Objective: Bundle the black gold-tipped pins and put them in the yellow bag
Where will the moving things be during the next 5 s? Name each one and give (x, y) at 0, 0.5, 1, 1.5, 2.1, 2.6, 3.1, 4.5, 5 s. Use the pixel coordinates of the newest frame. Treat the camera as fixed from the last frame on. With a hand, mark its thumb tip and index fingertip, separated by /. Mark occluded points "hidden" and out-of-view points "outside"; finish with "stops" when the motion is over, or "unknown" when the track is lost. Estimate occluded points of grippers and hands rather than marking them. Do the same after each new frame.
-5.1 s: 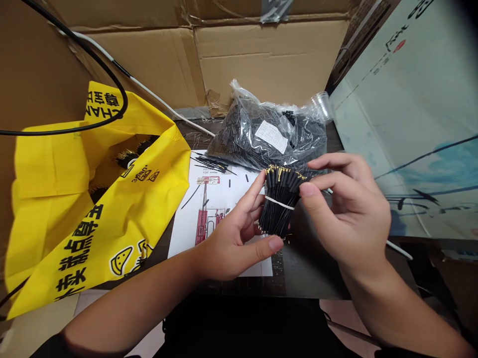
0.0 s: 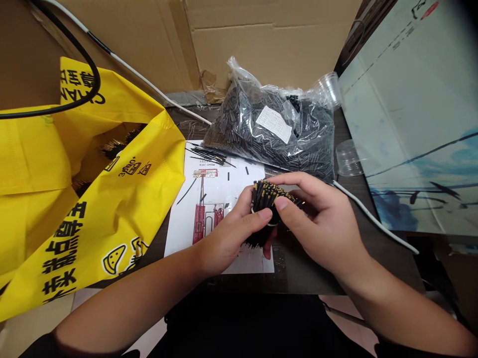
banded bundle of black gold-tipped pins: (267, 212) (268, 211) (263, 206) (258, 204) (259, 210) (260, 210) (259, 209) (257, 199) (189, 161)
left hand: (268, 206)/(276, 197) (267, 206)/(280, 202) (250, 199)/(265, 212) (256, 201)/(265, 209) (252, 189)/(270, 204) (254, 189)/(274, 195) (255, 190)/(271, 193) (261, 196)/(266, 188) (168, 140)/(201, 151)
right hand: (272, 201)/(269, 185) (276, 199)/(269, 187) (280, 208)/(274, 192) (273, 204)/(267, 194) (281, 199)/(276, 197) (285, 200)/(282, 200) (280, 202)/(282, 203) (298, 184)/(297, 165) (263, 219)/(259, 219)

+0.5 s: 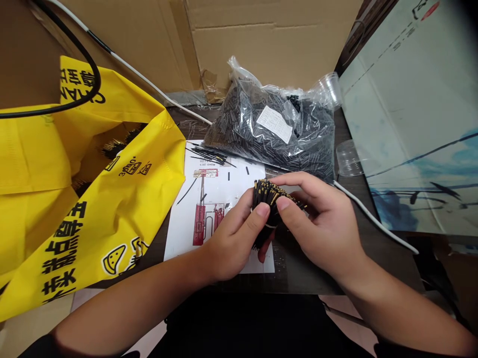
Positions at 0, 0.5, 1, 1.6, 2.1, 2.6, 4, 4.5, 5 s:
banded bundle of black gold-tipped pins: (269, 211) (264, 206) (259, 204) (260, 210) (261, 210) (260, 209) (258, 199) (190, 161) (225, 185)
left hand: (268, 205)/(280, 202) (251, 199)/(266, 212) (257, 201)/(266, 209) (253, 189)/(271, 204) (255, 189)/(275, 195) (256, 190)/(272, 193) (262, 196)/(267, 188) (169, 139)/(202, 151) (224, 179)/(232, 175)
right hand: (277, 199)/(270, 186) (281, 208)/(275, 192) (274, 204)/(268, 194) (282, 199)/(277, 196) (286, 200)/(283, 199) (281, 202)/(283, 203) (299, 184)/(298, 165) (264, 219)/(260, 219) (263, 214)/(259, 219)

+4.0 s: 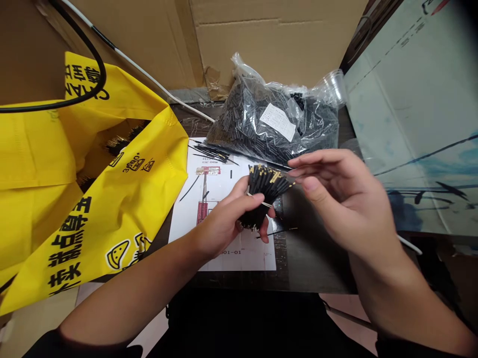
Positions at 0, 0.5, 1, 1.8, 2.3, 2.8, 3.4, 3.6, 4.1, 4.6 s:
banded bundle of black gold-tipped pins: (261, 196) (194, 157) (229, 182) (269, 202) (269, 201) (264, 200) (267, 201) (267, 201) (221, 175) (253, 194)
small black sleeve: hidden hidden (258, 211) (295, 188) (291, 191) hidden hidden hidden hidden hidden
small black sleeve: hidden (265, 178) (265, 178) hidden hidden hidden hidden hidden (267, 177) (274, 170)
left hand: (265, 193)/(270, 185) (173, 135)/(206, 147) (227, 175)/(235, 172) (271, 208)/(273, 198) (270, 209)/(274, 190) (270, 208)/(273, 188) (272, 216)/(266, 176) (272, 219)/(265, 175) (218, 169)/(222, 152) (257, 208)/(253, 173)
right hand: (303, 182)/(302, 162) (266, 216)/(262, 216) (266, 211)/(261, 217) (298, 187)/(299, 184) (292, 190)/(292, 192) (291, 202)/(292, 197) (293, 210)/(292, 211) (290, 213)/(294, 213) (276, 183)/(269, 182) (271, 185)/(270, 193)

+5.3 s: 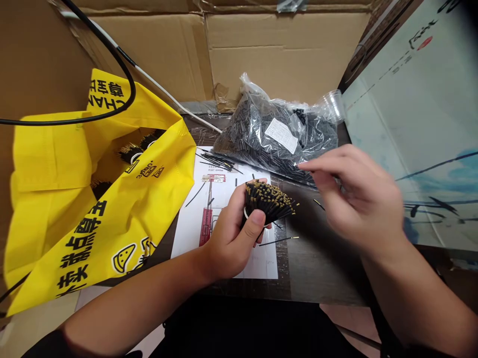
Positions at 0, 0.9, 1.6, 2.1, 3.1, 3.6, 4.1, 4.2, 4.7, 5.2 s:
banded bundle of black gold-tipped pins: (264, 204) (261, 200) (264, 202) (265, 204) (264, 203) (265, 203) (274, 207) (273, 205) (270, 205) (270, 204)
small black sleeve: (298, 166) hidden (304, 196) (290, 202) hidden hidden hidden hidden hidden hidden
left hand: (259, 215)/(267, 186) (259, 209)/(265, 194) (267, 211)/(265, 187) (272, 216)/(267, 186) (271, 216)/(265, 182) (270, 212)/(266, 184) (265, 222)/(272, 185) (266, 221)/(271, 182) (267, 218)/(269, 180) (268, 216)/(267, 182)
right hand: (317, 178)/(301, 173) (302, 203)/(278, 205) (305, 194)/(303, 188) (292, 199)/(292, 201) (294, 216)/(281, 196) (285, 211)/(287, 178) (270, 214)/(275, 171) (270, 213)/(270, 178) (275, 208)/(272, 182) (277, 206)/(273, 180)

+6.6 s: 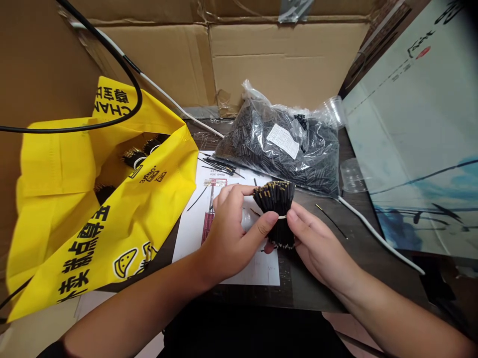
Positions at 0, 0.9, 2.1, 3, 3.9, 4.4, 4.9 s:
left hand: (274, 216)/(261, 196) (267, 211)/(270, 196) (263, 208)/(270, 192) (262, 208)/(272, 190) (263, 210)/(273, 193) (265, 212)/(273, 187) (264, 210)/(272, 187)
right hand: (284, 213)/(262, 204) (282, 213)/(272, 220) (278, 213)/(266, 218) (279, 211)/(269, 218) (285, 208)/(274, 222) (287, 206)/(280, 228) (288, 206)/(280, 228)

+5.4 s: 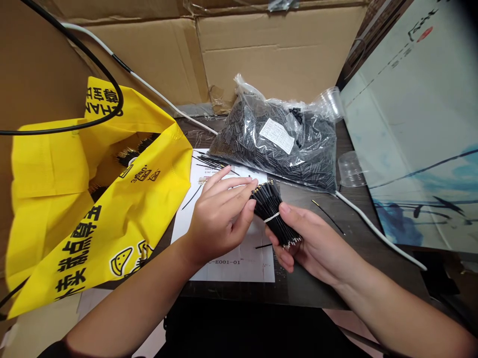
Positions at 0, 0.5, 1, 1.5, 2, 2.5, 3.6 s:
left hand: (250, 204)/(266, 193) (262, 214)/(264, 180) (263, 211)/(264, 187) (263, 209)/(257, 191) (259, 209)/(254, 197) (259, 206)/(255, 198) (258, 206)/(260, 184)

